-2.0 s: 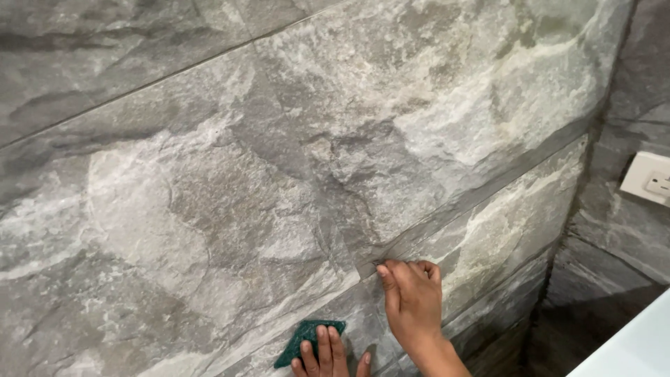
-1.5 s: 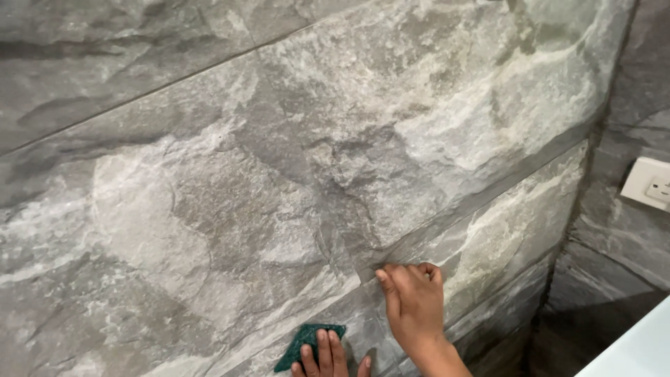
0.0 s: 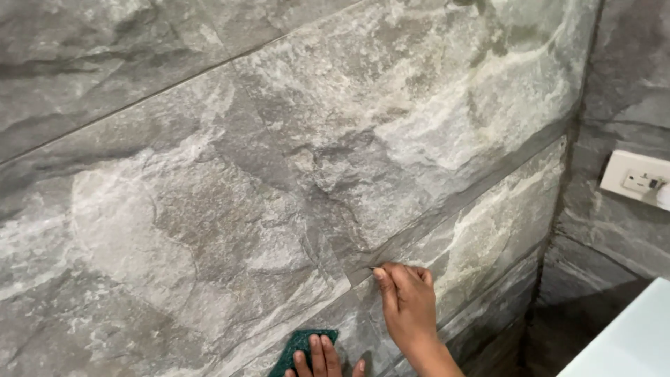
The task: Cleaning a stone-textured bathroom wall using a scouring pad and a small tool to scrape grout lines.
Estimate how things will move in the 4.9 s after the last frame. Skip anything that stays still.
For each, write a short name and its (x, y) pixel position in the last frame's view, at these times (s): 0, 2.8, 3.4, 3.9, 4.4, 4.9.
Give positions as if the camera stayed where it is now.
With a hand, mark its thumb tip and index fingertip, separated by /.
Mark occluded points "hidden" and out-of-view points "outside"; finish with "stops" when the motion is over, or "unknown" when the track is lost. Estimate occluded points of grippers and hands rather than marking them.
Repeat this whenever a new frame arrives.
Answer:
green scouring pad: (304, 351) (317, 337) (322, 335) (327, 333) (319, 341) (320, 341)
left hand: (359, 359)/(324, 336) (359, 313)/(374, 308) (379, 274)/(397, 294) (379, 306)/(400, 310) (366, 356)/(340, 331) (369, 360)/(342, 331)

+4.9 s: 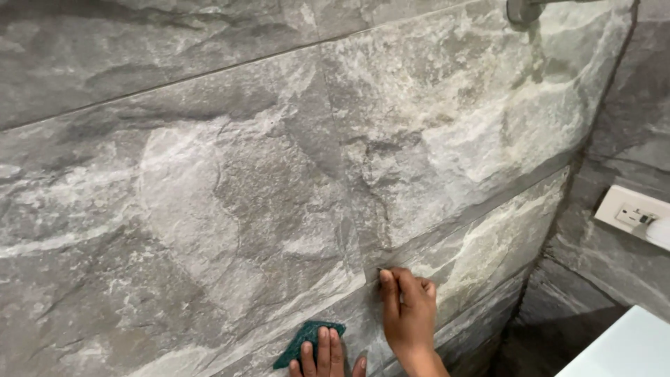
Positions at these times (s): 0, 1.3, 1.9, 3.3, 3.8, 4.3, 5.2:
green scouring pad: (310, 342) (319, 303) (359, 274) (346, 103) (348, 154) (343, 195) (327, 209)
small metal scraper blade: (380, 271) hidden (416, 332) hidden hidden (440, 270) (342, 154)
left hand: (358, 363)/(333, 333) (375, 316)/(334, 290) (405, 308)/(371, 269) (429, 163)/(367, 102) (413, 214)/(364, 152) (395, 245)/(360, 184) (365, 267)/(345, 208)
right hand: (387, 273)/(388, 274) (410, 337)/(409, 345) (420, 326)/(417, 339) unknown

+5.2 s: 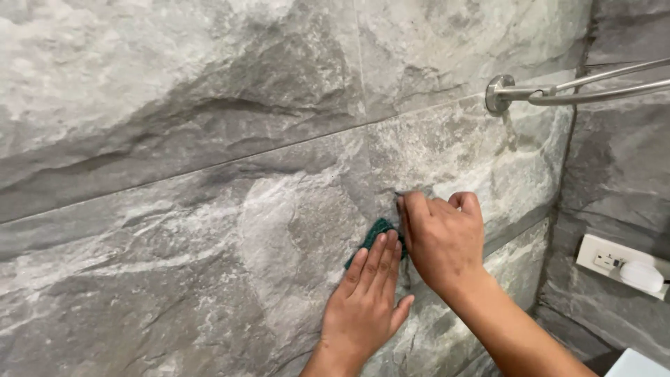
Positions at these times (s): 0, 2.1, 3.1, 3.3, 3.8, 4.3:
green scouring pad: (377, 245) outside outside outside outside outside
small metal scraper blade: (399, 196) hidden outside outside outside outside
left hand: (411, 298)/(394, 243) outside outside outside outside outside
right hand: (402, 201)/(413, 210) outside outside outside outside outside

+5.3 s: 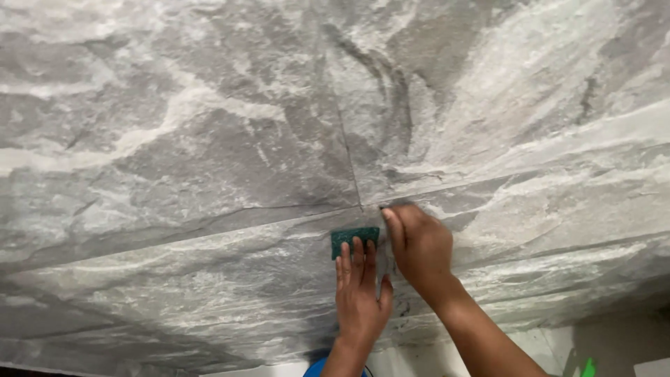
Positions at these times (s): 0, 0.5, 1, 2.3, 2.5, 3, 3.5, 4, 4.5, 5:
green scouring pad: (355, 242) (353, 243) (353, 242) (345, 244) (332, 246) (347, 249) (336, 252) (333, 251) (334, 248) (340, 249)
small metal scraper blade: (383, 208) (363, 215) (363, 217) (349, 220) (368, 229) (394, 259) (317, 226) stops
left hand: (386, 277)/(368, 244) (380, 279)/(366, 246) (381, 283)/(365, 248) (373, 288)/(352, 250) (361, 288)/(341, 252) (381, 286)/(361, 250) (374, 279)/(364, 259) (375, 282)/(364, 260) (373, 286)/(365, 257) (377, 292)/(368, 256)
right hand: (386, 211)/(389, 217) (364, 219)/(369, 223) (364, 219)/(372, 222) (350, 226)/(360, 226) (369, 238)/(376, 237) (396, 265)/(398, 258) (318, 230)/(329, 236) (314, 228)/(325, 231) (310, 230)/(322, 233) (315, 232)/(326, 236)

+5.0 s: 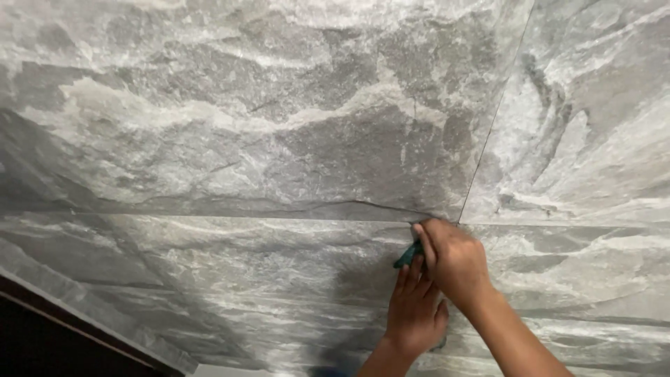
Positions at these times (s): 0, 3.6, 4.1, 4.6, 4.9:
green scouring pad: (412, 253) (476, 284) (477, 284) (447, 294) (398, 278)
small metal scraper blade: (414, 224) hidden hidden (482, 328) (456, 322)
left hand: (442, 303)/(442, 267) (515, 307)/(462, 286) (513, 297)/(481, 283) (460, 310)/(440, 294) (399, 291)/(391, 285)

